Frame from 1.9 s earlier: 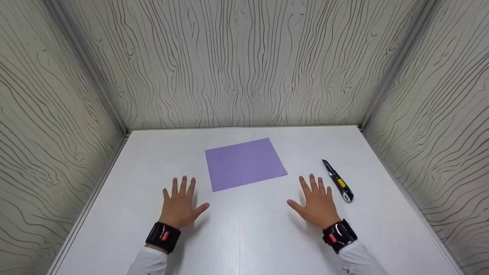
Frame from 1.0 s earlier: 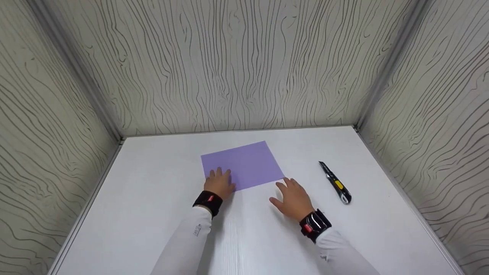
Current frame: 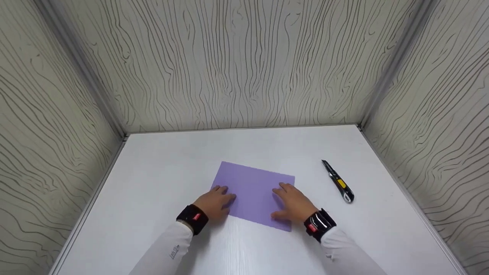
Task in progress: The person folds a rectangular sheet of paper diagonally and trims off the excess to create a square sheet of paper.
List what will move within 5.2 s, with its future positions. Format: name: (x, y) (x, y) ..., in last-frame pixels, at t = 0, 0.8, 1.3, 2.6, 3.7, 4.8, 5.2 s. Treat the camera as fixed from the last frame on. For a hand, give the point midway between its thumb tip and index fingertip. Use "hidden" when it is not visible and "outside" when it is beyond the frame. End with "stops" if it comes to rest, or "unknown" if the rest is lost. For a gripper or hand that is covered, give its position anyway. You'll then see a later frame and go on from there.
purple sheet of paper: (253, 193) (249, 210) (250, 209) (246, 199) (243, 194) stops
left hand: (238, 209) (234, 219) (246, 226) (236, 224) (245, 208) (257, 220) (257, 220)
right hand: (279, 209) (273, 235) (273, 235) (276, 219) (285, 205) (284, 205) (285, 215)

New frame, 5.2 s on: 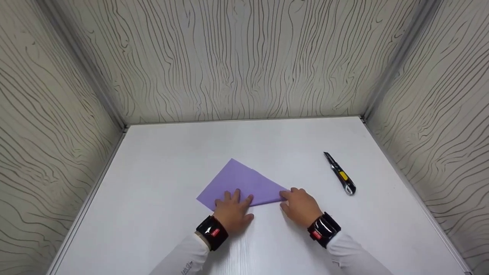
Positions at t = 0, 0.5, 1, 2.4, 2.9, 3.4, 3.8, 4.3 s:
right hand: (286, 206) (285, 208) (280, 214) (282, 214) (284, 214) (275, 217) stops

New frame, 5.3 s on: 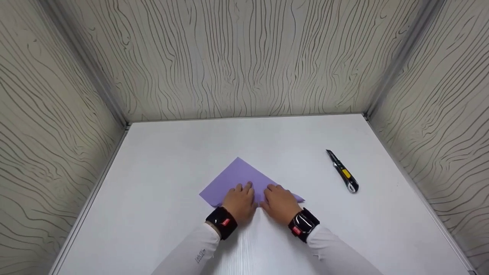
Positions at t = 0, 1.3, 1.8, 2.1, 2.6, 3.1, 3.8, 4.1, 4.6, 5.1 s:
left hand: (261, 201) (252, 208) (256, 222) (257, 224) (258, 225) (257, 224) (251, 226) (251, 227) (254, 229) (257, 229)
right hand: (270, 205) (275, 205) (275, 205) (274, 207) (282, 216) (283, 218) (285, 218) (288, 218) (291, 218) (293, 220)

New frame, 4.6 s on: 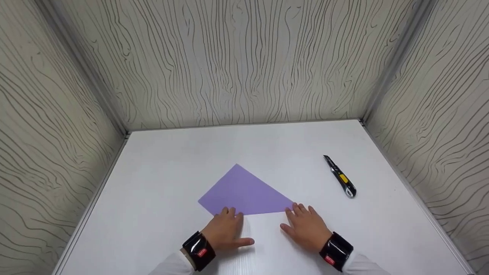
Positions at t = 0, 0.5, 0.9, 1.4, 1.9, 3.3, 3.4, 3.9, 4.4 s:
purple sheet of paper: (244, 194) (244, 194) (244, 194) (249, 191) (255, 198) (265, 203) stops
left hand: (253, 235) (255, 235) (256, 235) (253, 223) (256, 212) (271, 216) (270, 214) stops
right hand: (290, 224) (292, 226) (294, 225) (293, 234) (289, 252) (279, 201) stops

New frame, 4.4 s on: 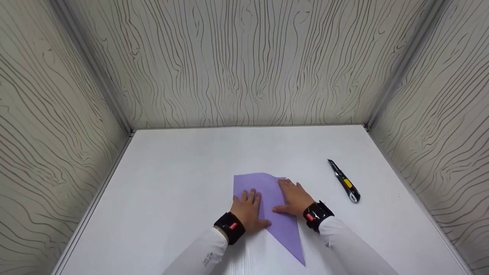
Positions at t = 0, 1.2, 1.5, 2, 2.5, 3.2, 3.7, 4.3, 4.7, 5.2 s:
purple sheet of paper: (268, 205) (270, 193) (271, 194) (271, 189) (273, 192) (281, 200) (284, 204) (278, 207) stops
left hand: (271, 215) (251, 191) (251, 193) (250, 191) (250, 193) (247, 192) (244, 193) (247, 191) (252, 194) (265, 198)
right hand: (282, 201) (288, 186) (293, 185) (294, 185) (292, 188) (295, 187) (300, 189) (292, 195) (291, 199) (288, 199)

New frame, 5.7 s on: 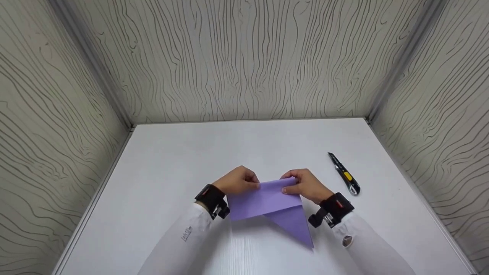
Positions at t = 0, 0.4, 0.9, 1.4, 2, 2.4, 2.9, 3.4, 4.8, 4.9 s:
purple sheet of paper: (277, 204) (275, 206) (276, 206) (271, 207) (269, 209) (267, 207) (265, 206) (267, 208) (270, 190) (270, 190)
left hand: (264, 193) (268, 194) (270, 194) (266, 194) (256, 194) (247, 192) (239, 192) (237, 192) (276, 216) (275, 221)
right hand: (287, 192) (286, 197) (275, 193) (276, 194) (280, 195) (284, 194) (289, 194) (290, 196) (295, 192) (296, 193)

